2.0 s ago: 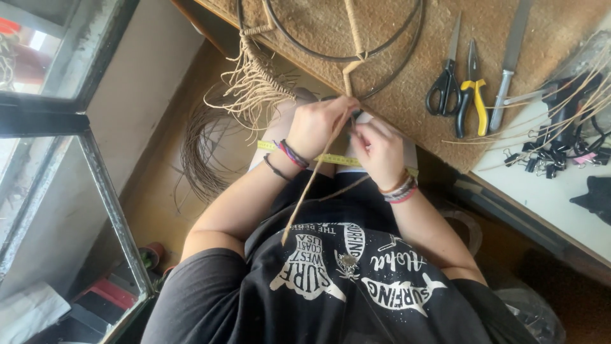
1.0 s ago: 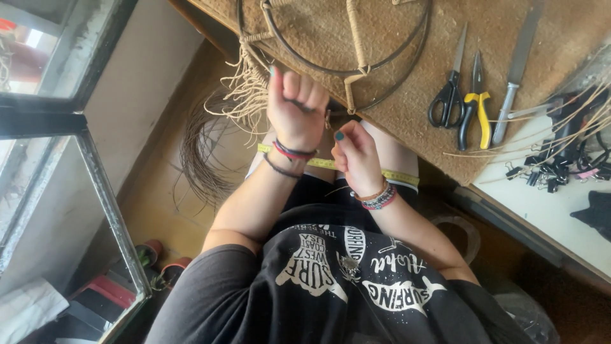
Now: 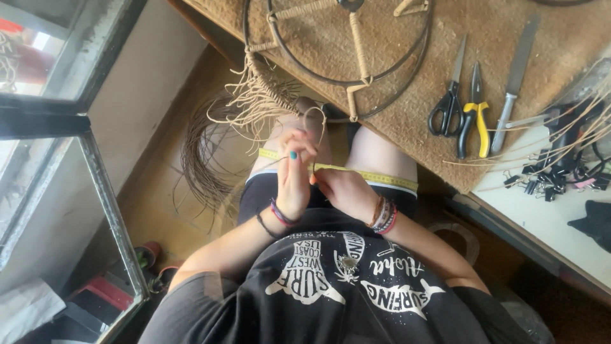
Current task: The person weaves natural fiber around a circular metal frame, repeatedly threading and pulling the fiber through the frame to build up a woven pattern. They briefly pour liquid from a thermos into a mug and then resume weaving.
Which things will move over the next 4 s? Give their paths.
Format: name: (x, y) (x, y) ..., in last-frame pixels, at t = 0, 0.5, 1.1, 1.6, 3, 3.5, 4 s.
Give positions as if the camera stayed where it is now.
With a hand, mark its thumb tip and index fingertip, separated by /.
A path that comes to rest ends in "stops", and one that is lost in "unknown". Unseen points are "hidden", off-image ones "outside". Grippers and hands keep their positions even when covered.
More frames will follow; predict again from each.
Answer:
circular metal frame with woven fiber: (342, 31) (345, 21) (348, 26) (338, 29) (351, 34) (360, 44) (356, 39)
tan natural fiber strand: (311, 139) (242, 129) (252, 137) (168, 127) hidden hidden hidden
left hand: (293, 151)/(313, 154) (238, 118)/(246, 144) (250, 129)/(255, 130) (189, 123)/(134, 127) (275, 98)/(248, 74) (291, 108)/(273, 86) (297, 120)/(297, 104)
right hand: (318, 181)/(316, 181) (323, 112)/(328, 107) (301, 111)/(283, 105) (296, 116)/(295, 97) (278, 102)/(298, 100) (278, 111)/(295, 111) (312, 127)/(318, 123)

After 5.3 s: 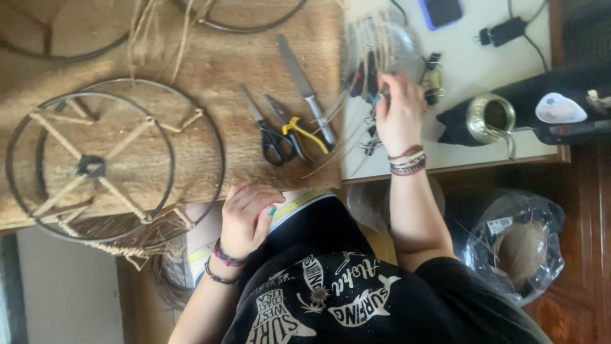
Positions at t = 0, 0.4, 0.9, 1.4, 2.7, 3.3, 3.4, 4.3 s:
tan natural fiber strand: hidden (371, 83) (296, 161) (297, 153) (194, 206) (191, 205) (199, 206) (197, 197)
left hand: (270, 208)/(283, 201) (283, 193)/(295, 196) (259, 175)/(264, 129) (230, 198)/(244, 204) (186, 217)/(202, 186) (61, 243)/(81, 226) (60, 239)/(80, 224) (75, 266)/(144, 242)
right hand: (379, 94)/(383, 77) (378, 79)/(374, 69) (317, 167)/(296, 168) (294, 155)/(294, 166) (219, 209)/(221, 225) (284, 179)/(273, 183) (290, 185)/(280, 195) (286, 169)/(280, 176)

